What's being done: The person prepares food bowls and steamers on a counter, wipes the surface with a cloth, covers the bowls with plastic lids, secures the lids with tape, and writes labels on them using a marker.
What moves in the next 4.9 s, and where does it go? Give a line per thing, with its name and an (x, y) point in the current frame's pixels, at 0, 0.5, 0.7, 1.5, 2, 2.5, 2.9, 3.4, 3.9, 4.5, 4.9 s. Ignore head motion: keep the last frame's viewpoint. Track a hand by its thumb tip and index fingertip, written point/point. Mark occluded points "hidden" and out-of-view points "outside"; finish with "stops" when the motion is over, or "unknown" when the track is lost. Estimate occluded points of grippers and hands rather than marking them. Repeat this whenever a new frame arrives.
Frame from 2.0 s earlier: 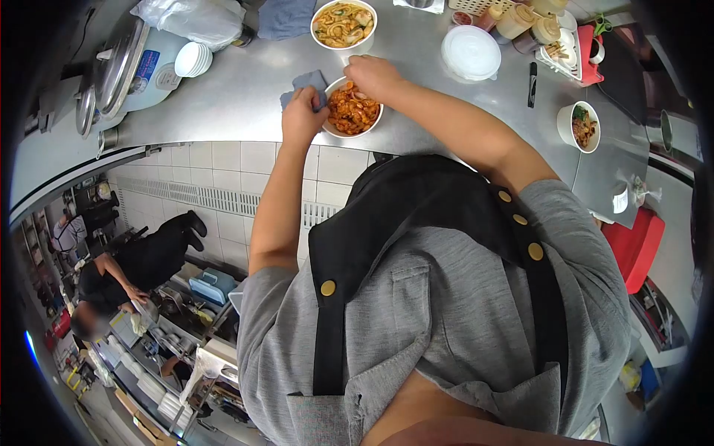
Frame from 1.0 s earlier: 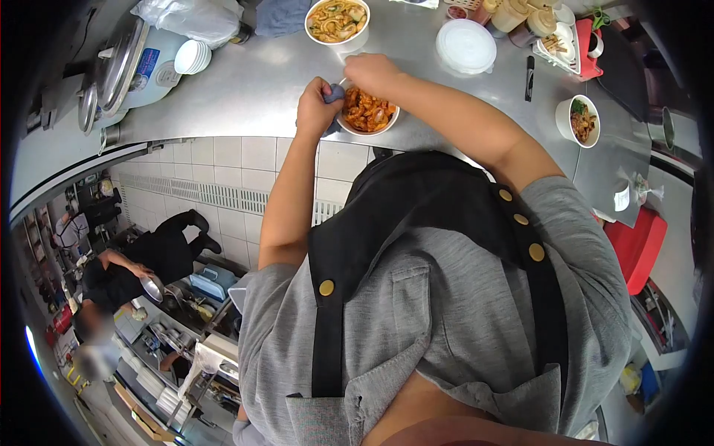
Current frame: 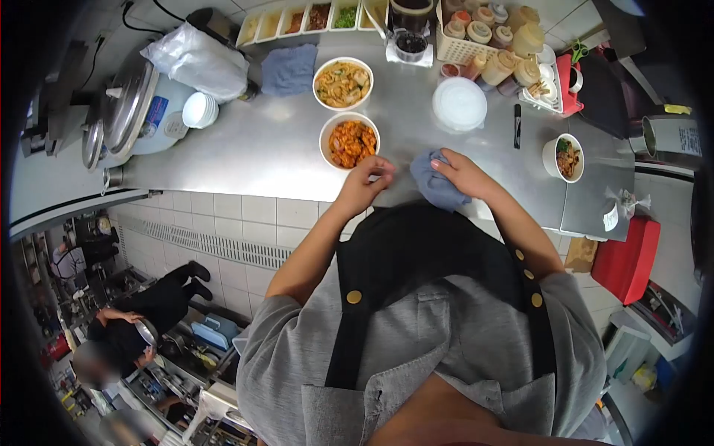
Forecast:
crumpled blue-gray cloth: (437, 180) (432, 146) (435, 148) (435, 148) (435, 148) (435, 148) (435, 148) (439, 146) (432, 151) stops
small orange sauce squeeze bottle: (475, 66) (475, 66) (475, 66) (475, 66) (475, 66) (475, 66) (475, 66) (475, 66) (451, 77) (401, 103) (312, 143)
left hand: (391, 178)/(390, 170) (283, 16)/(282, 12) (293, 24)/(292, 24) (283, 13)/(284, 11) (341, 118)/(343, 117) (344, 140)/(347, 135) (376, 140)/(378, 134) (432, 171)/(446, 159) (392, 204)/(396, 183) (396, 149)/(382, 110) (307, 156)/(320, 132)
right hand: (430, 168)/(428, 159) (433, 156)/(424, 140) (466, 166)/(465, 143) (503, 259)/(510, 246) (524, 235)/(526, 227) (538, 244)/(540, 235) (546, 238)/(551, 231) (499, 112)/(506, 98) (471, 65)/(478, 51) (394, 123)/(399, 79) (411, 127)/(424, 90)

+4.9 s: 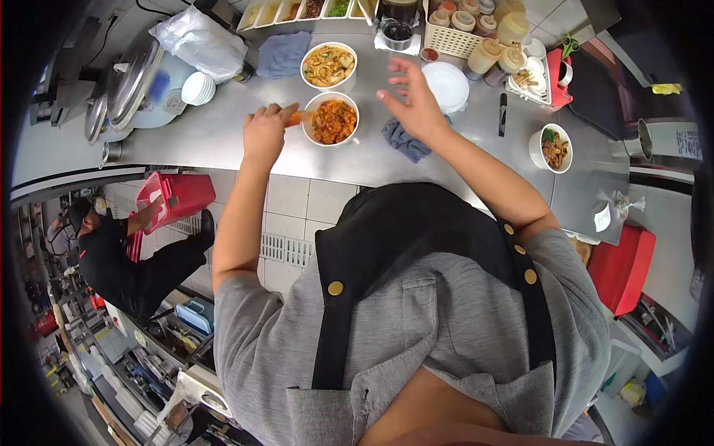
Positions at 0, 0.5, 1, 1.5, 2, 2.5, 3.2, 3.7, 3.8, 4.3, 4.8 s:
white paper bowl of red-orange stir-fry: (331, 119) (331, 119) (331, 119) (331, 119) (331, 119) (331, 119) (331, 119) (331, 119) (331, 119) (332, 120) (374, 127)
small orange sauce squeeze bottle: (293, 117) (294, 119) (295, 93) (450, 40) (463, 49) stops
left hand: (286, 126)/(299, 104) (284, 125)/(300, 107) (311, 106)/(298, 84) (467, 53)/(459, 33) (466, 72)/(453, 55) (405, 150)/(408, 138) (403, 166)/(404, 147) (320, 180)/(317, 170) (314, 162)/(307, 154) (319, 135)/(309, 115) (345, 118)/(341, 106)
right hand: (379, 96)/(393, 62) (420, 107)/(432, 82) (452, 125)/(464, 107) (512, 167)/(524, 155) (508, 169)/(514, 157) (443, 168)/(439, 158) (427, 166)/(426, 152) (424, 166)/(429, 152) (424, 166)/(429, 152) (440, 166)/(444, 160) (467, 90)/(474, 92)

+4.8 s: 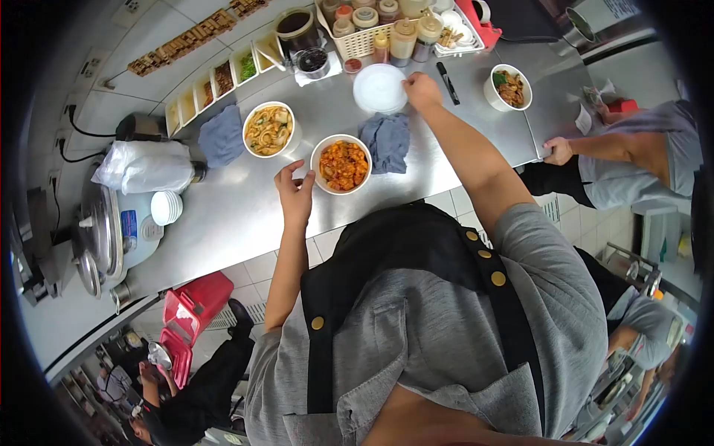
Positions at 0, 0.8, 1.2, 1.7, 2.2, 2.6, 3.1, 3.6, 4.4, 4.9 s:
clear round plastic lid: hidden (393, 104) (414, 99) (421, 99) (476, 108) (518, 81) (513, 87) stops
clear round plastic lid: hidden hidden hidden (377, 94) (336, 112) stops
clear round plastic lid: hidden hidden hidden hidden hidden hidden hidden hidden (425, 81) (450, 96)
left hand: (311, 173)/(301, 163) (418, 128)/(386, 69) (429, 123)/(421, 76) (398, 101)/(394, 73) (486, 151)/(485, 75) (528, 105)/(527, 61) (532, 112)/(542, 82) (481, 72)/(469, 55) (428, 98)/(416, 97) (471, 131)/(450, 65)
right hand: (403, 81)/(411, 78) (400, 106)/(398, 105) (418, 107)/(414, 109) (435, 105)/(431, 102) (494, 126)/(483, 118) (540, 105)/(538, 102) (528, 101)/(525, 93) (531, 98)/(536, 90) (442, 82)/(438, 83) (464, 96)/(460, 94)

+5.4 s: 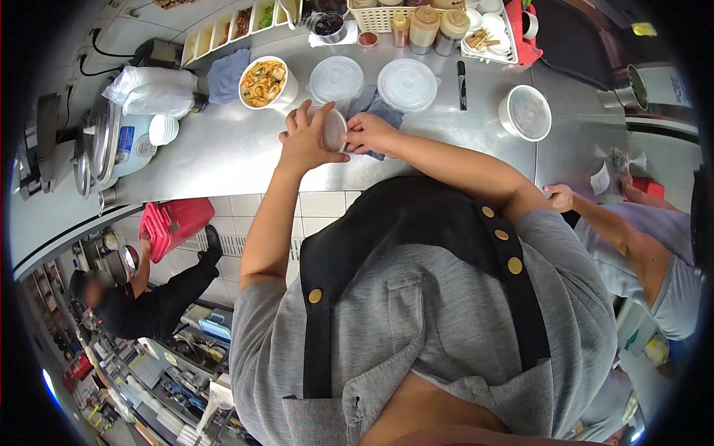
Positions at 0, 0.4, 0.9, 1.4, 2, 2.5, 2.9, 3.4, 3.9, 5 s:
crumpled blue-gray cloth: (375, 114) (375, 114) (364, 120) (408, 132) (414, 147) stops
clear round plastic lid: hidden hidden hidden hidden (426, 96) (433, 99) (432, 93) (396, 92) (428, 86) (440, 155)
left hand: (344, 163)/(332, 105) (348, 148)/(332, 105) (321, 122)/(292, 96) (414, 146)/(409, 127) (404, 79)/(402, 70) (427, 86)/(432, 71) (413, 94)/(414, 84) (380, 66)/(372, 52) (393, 70)/(393, 64) (419, 128)/(422, 119)
right hand: (341, 138)/(346, 131) (343, 134)/(346, 127) (359, 138)/(363, 114) (414, 138)/(415, 131) (447, 91)/(449, 85) (442, 93)/(442, 89) (451, 96)/(449, 83) (416, 77)/(411, 71) (468, 70)/(460, 63) (444, 145)/(441, 142)

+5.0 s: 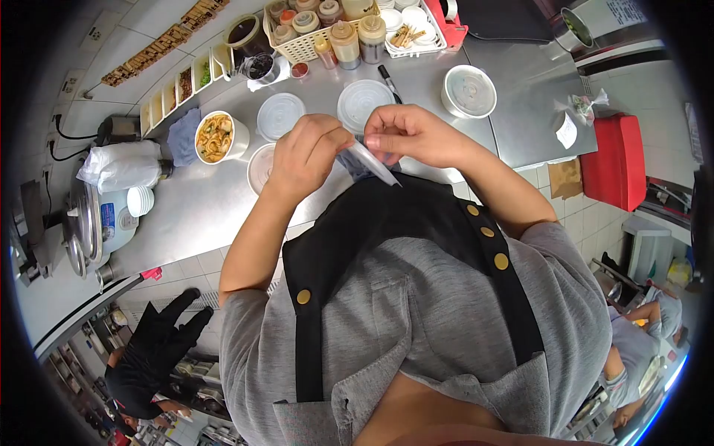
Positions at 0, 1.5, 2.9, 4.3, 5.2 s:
clear round plastic lid: (371, 162) (389, 167) (367, 135) (217, 131) (215, 134)
clear round plastic lid: hidden hidden (406, 98) (363, 96) (363, 96)
left hand: (347, 143)/(343, 134) (364, 155)/(365, 144) (356, 133)/(356, 127) (235, 151)/(209, 111) (220, 132)/(202, 113)
right hand: (371, 152)/(369, 150) (377, 149)/(374, 154) (425, 95)/(420, 102) (232, 128)/(227, 124) (227, 130)/(230, 121)

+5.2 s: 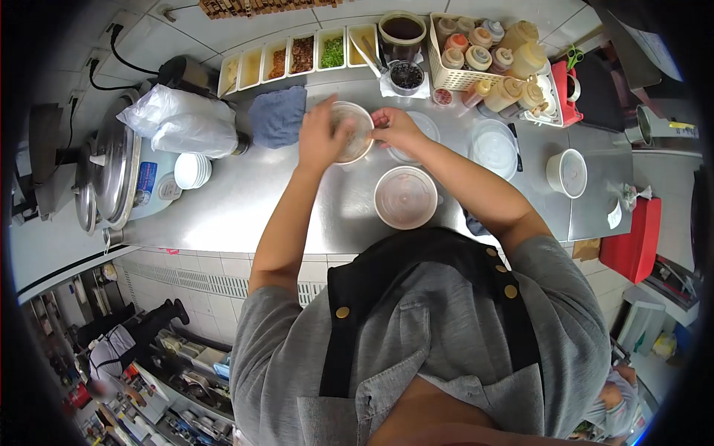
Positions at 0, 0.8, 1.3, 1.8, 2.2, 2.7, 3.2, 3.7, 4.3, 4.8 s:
white paper bowl of noodle soup: (349, 134) (349, 134) (349, 134) (349, 134) (340, 142) (350, 138) (357, 138) (540, 207) (569, 175) (569, 175)
white paper bowl of meat and greens: (567, 173) (567, 173) (567, 173) (567, 173) (567, 173) (567, 173) (567, 173) (574, 172) (613, 182) (613, 182)
crumpled blue-gray cloth: (475, 224) (475, 224) (475, 224) (475, 224) (475, 224) (475, 224) (467, 181) (471, 169) stops
clear round plastic lid: (572, 173) (572, 173) (572, 173) (572, 173) (572, 173) (572, 173) (572, 173) (579, 172) (614, 181) (614, 181)
clear round plastic lid: (349, 132) (346, 135) (348, 135) (347, 135) (338, 141) (351, 137) (354, 137) (543, 206) (572, 175) (572, 175)
left hand: (360, 132)/(341, 100) (325, 113)/(327, 106) (326, 112)/(326, 109) (324, 112)/(333, 109) (331, 151)/(323, 133) (339, 163)/(323, 128) (342, 174)/(325, 130) (530, 223)/(525, 182) (579, 115)/(566, 107) (604, 117)/(596, 119)
right hand: (366, 133)/(367, 123) (351, 108)/(347, 104) (345, 109)/(347, 105) (339, 111)/(341, 105) (347, 179)/(316, 132) (449, 163)/(457, 145) (468, 198)/(475, 185) (568, 182)/(578, 156) (602, 147)/(605, 134) (584, 115)/(576, 124)

